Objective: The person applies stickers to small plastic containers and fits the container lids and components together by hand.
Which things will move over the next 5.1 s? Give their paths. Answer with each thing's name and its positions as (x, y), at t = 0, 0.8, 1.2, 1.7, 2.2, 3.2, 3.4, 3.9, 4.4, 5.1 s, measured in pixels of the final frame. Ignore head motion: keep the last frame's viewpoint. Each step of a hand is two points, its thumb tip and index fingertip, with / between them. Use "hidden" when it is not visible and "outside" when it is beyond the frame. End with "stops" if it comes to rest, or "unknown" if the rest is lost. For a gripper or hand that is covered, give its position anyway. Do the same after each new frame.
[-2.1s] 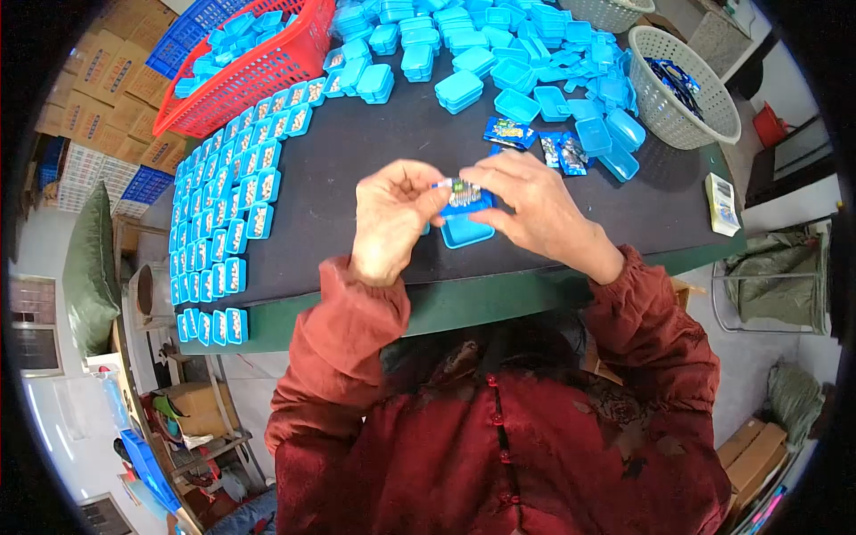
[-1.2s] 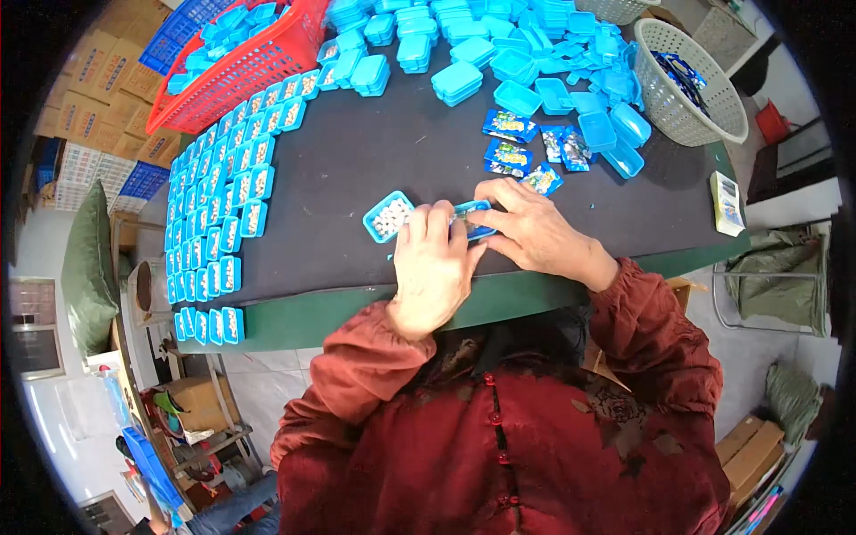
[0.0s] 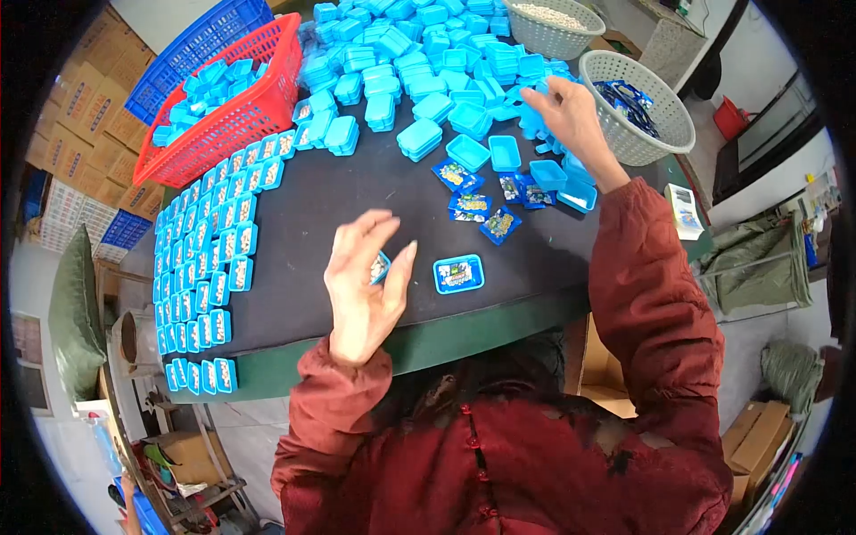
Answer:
blue printed sachet: (457, 274) (457, 274) (457, 274) (364, 265) (376, 279) hidden hidden hidden hidden hidden
blue plastic tray: (457, 274) (457, 274) (459, 274) (365, 266) (377, 282) (386, 287) (385, 286) (387, 288) (383, 292) (381, 294)
blue lid with latch tabs: hidden (372, 235) (329, 262) (302, 287) (340, 280) (380, 277) (379, 277) (380, 280) (375, 283) (374, 284)
left hand: (415, 259)/(402, 229) (377, 266)/(358, 223) (339, 283)/(319, 260) (313, 306)/(294, 287) (355, 304)/(330, 272) (385, 300)/(373, 275) (386, 302)/(371, 276) (383, 300)/(366, 278) (369, 300)/(359, 274) (366, 290)/(368, 274)
right hand: (520, 107)/(538, 110) (374, 226)/(371, 233) (475, 294)/(449, 259) (386, 276)/(356, 257) (401, 288)/(354, 260) (394, 296)/(376, 239) (394, 296)/(377, 241) (394, 298)/(373, 262) (390, 292)/(369, 257) (393, 294)/(367, 259)

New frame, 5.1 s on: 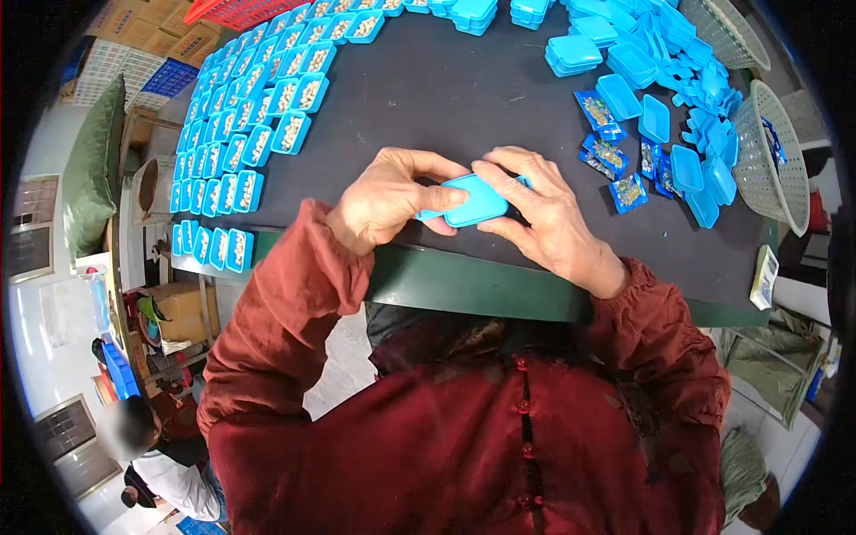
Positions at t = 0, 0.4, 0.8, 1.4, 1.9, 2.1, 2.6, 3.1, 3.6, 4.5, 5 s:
blue plastic tray: (476, 214) (482, 217) (482, 214) (472, 219) (469, 221) (468, 219) (473, 222) (473, 221) (473, 223) (474, 226) (464, 229)
blue lid with latch tabs: (472, 199) (478, 208) (481, 203) (472, 209) (470, 210) (469, 210) (473, 209) (468, 204) (462, 205) (468, 213) (460, 216)
left hand: (461, 203)/(466, 182) (467, 226)/(477, 171) (470, 228)/(486, 176) (473, 234)/(482, 190) (474, 239)/(475, 194) (469, 239)/(471, 197) (466, 236)/(489, 205) (460, 234)/(478, 202) (456, 237)/(468, 203) (459, 238)/(475, 212) (462, 242)/(477, 210)
right hand: (489, 219)/(479, 167) (486, 228)/(475, 177) (487, 227)/(489, 159) (482, 231)/(481, 192) (479, 238)/(486, 202) (480, 238)/(487, 203) (480, 238)/(481, 195) (481, 234)/(480, 172) (482, 235)/(482, 159) (483, 235)/(480, 177) (481, 229)/(479, 187)

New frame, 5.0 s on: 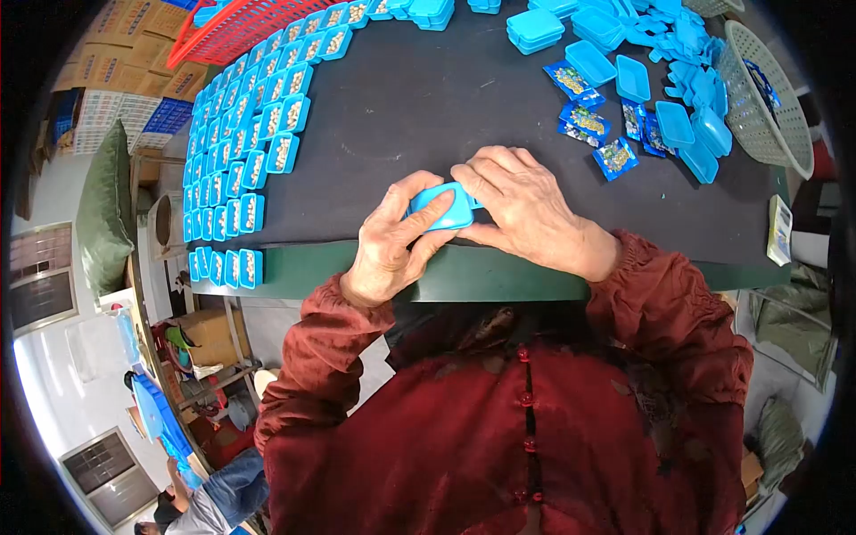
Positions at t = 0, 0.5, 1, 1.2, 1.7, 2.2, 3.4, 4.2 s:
blue plastic tray: (447, 218) (448, 216) (440, 215) (440, 215) (417, 198) (441, 207) (444, 197) (436, 206)
blue lid with latch tabs: (441, 206) (440, 206) (437, 207) (437, 207) (403, 185) (426, 196) (400, 178) (394, 176)
left hand: (448, 231)/(455, 198) (438, 215)/(436, 186) (430, 202)/(421, 191) (429, 200)/(418, 193) (382, 190)/(384, 188) (404, 195)/(406, 193) (376, 196)/(390, 182) (367, 198)/(380, 181)
right hand: (466, 217)/(454, 175) (463, 228)/(445, 178) (462, 228)/(440, 173) (465, 227)/(442, 174) (464, 227)/(450, 165) (461, 224)/(452, 172) (461, 218)/(441, 200) (459, 229)/(441, 211)

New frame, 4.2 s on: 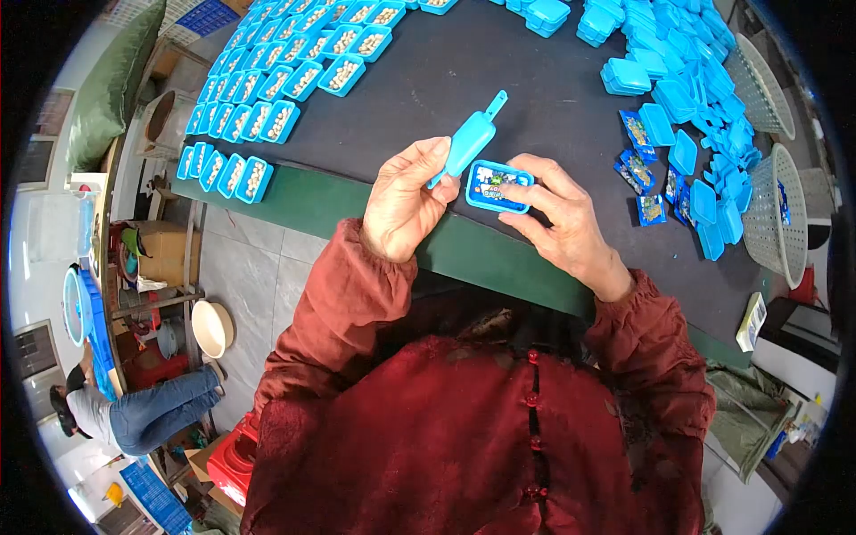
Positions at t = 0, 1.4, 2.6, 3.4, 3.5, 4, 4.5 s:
blue plastic tray: (499, 186) (500, 206) (518, 238) (534, 246) (542, 235) (530, 228) (536, 228)
blue tray of white beads: hidden hidden (520, 214) (553, 246) (559, 237) (549, 229) (554, 230)
blue lid with latch tabs: (469, 142) (499, 191) (518, 257) (513, 242) (516, 229) (509, 217) (512, 218)
left hand: (435, 151)/(451, 141) (487, 183)/(479, 179) (504, 257)/(521, 205) (498, 275)/(522, 205) (502, 268)/(520, 196) (503, 256)/(516, 195) (503, 252)/(522, 194)
right hand: (509, 217)/(505, 192) (520, 206)/(517, 164) (523, 280)/(533, 198) (516, 283)/(522, 209) (515, 271)/(527, 203) (517, 263)/(527, 197) (521, 264)/(531, 196)

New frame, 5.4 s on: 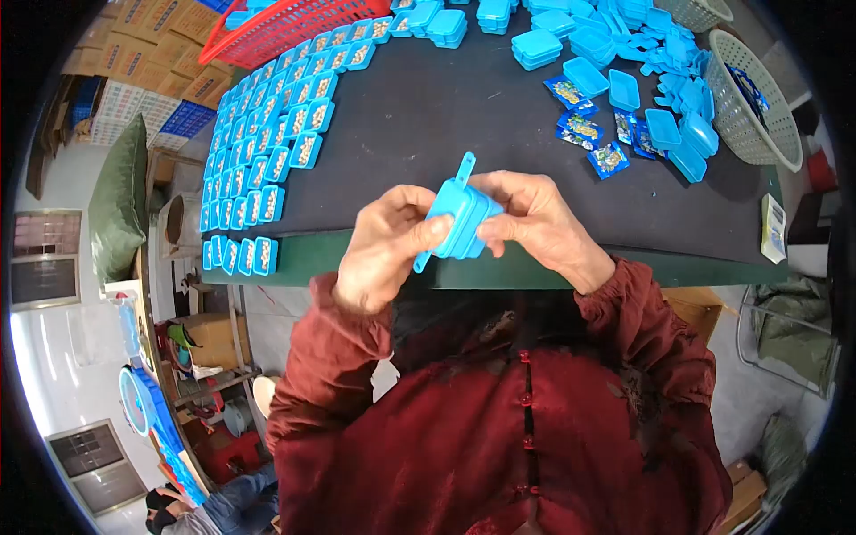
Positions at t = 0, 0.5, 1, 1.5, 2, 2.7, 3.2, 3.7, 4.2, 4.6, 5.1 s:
blue plastic tray: (472, 222) (458, 224) (448, 260) (440, 265) (460, 277) (501, 275) (514, 237) (472, 199) (477, 188) (425, 164) (406, 154)
blue tray of white beads: (488, 218) (459, 201) (442, 239) (430, 245) (455, 258) (493, 261) (506, 227) (494, 209) (485, 194) (485, 188) (458, 189)
blue lid with latch tabs: (448, 214) (457, 249) (458, 283) (449, 282) (464, 293) (509, 290) (525, 237) (468, 199) (467, 176) (417, 155) (391, 153)
left hand: (440, 228)/(448, 204) (475, 267)/(460, 211) (482, 288)/(462, 218) (467, 277)/(443, 220) (481, 270)/(456, 230) (518, 271)/(498, 232) (525, 262)/(511, 211) (464, 220)/(470, 206) (469, 202)/(469, 163) (429, 195)/(430, 154) (404, 179)/(388, 149)
right hand: (475, 239)/(456, 191) (478, 262)/(463, 184) (451, 299)/(432, 221) (438, 295)/(415, 213) (480, 266)/(437, 227) (511, 228)/(475, 224) (507, 182)/(482, 193) (490, 200)/(469, 148) (480, 210)/(479, 148) (489, 211)/(484, 153) (494, 253)/(482, 176)

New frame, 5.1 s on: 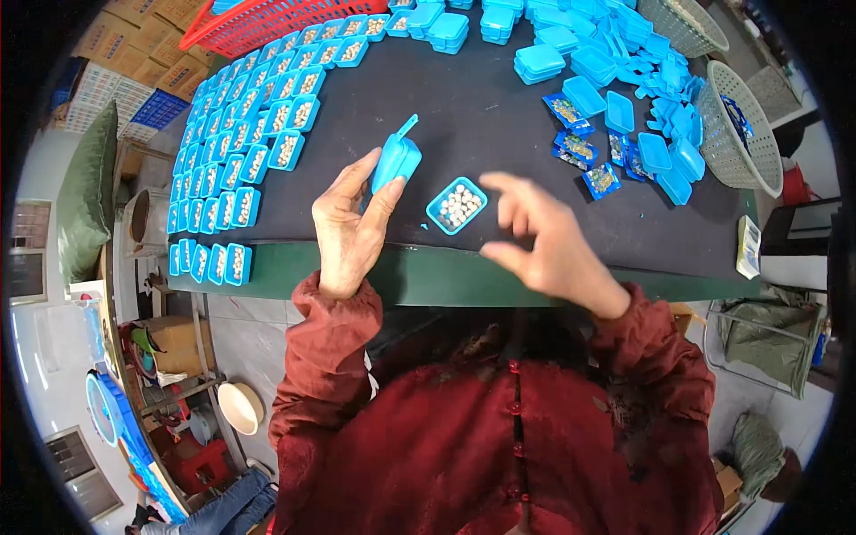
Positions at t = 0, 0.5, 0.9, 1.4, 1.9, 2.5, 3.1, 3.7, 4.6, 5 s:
blue plastic tray: (404, 163) (464, 208) (468, 210) (467, 213) (470, 215) (461, 220) (463, 258) (495, 303) (474, 231) (484, 271)
blue tray of white beads: (456, 205) (472, 214) (474, 217) (468, 222) hidden hidden (459, 236) (486, 287) (496, 220) (473, 258)
blue lid with latch tabs: (388, 162) (449, 198) (457, 200) (462, 204) (465, 205) (454, 208) (468, 279) (502, 318) (449, 235) (499, 284)
left hand: (401, 191)/(385, 157) (453, 230)/(441, 184) (458, 234)/(456, 192) (449, 233)/(462, 191) (455, 231)/(459, 193) (445, 216)/(447, 193) (474, 284)/(463, 223) (507, 305)/(507, 255) (501, 273)/(479, 184) (473, 304)/(487, 243)
right hand: (491, 271)/(482, 192) (475, 230)/(452, 161) (471, 226)/(464, 143) (471, 227)/(464, 152) (474, 224)/(466, 156) (464, 236)/(448, 186) (494, 294)/(467, 204) (512, 315)/(471, 247) (494, 267)/(481, 196) (506, 289)/(485, 229)

